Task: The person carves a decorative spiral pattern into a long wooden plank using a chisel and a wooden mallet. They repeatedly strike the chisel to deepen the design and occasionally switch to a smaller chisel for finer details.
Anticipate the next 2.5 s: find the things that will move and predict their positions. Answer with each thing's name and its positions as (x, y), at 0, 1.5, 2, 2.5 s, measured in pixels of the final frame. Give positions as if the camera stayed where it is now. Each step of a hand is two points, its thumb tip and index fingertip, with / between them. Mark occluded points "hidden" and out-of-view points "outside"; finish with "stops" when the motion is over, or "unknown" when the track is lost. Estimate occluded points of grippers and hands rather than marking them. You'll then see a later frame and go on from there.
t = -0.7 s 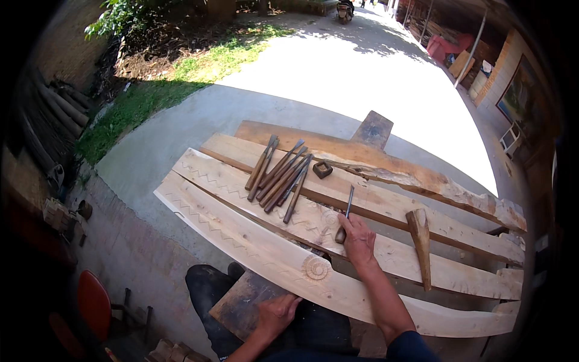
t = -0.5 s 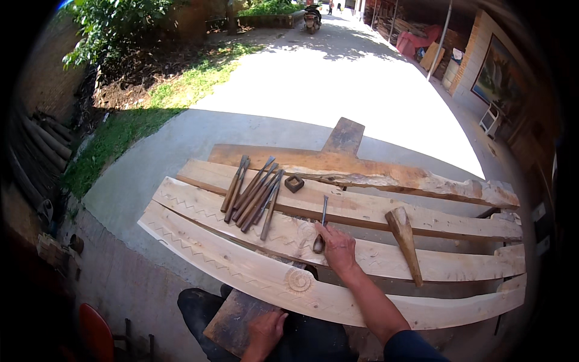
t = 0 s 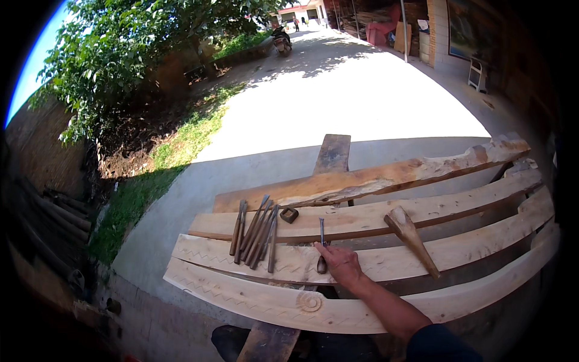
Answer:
left hand: outside outside outside outside/(314, 358)
right hand: (330, 258)/(317, 245) (333, 257)/(318, 239) (366, 298)/(364, 282) (372, 308)/(374, 292)

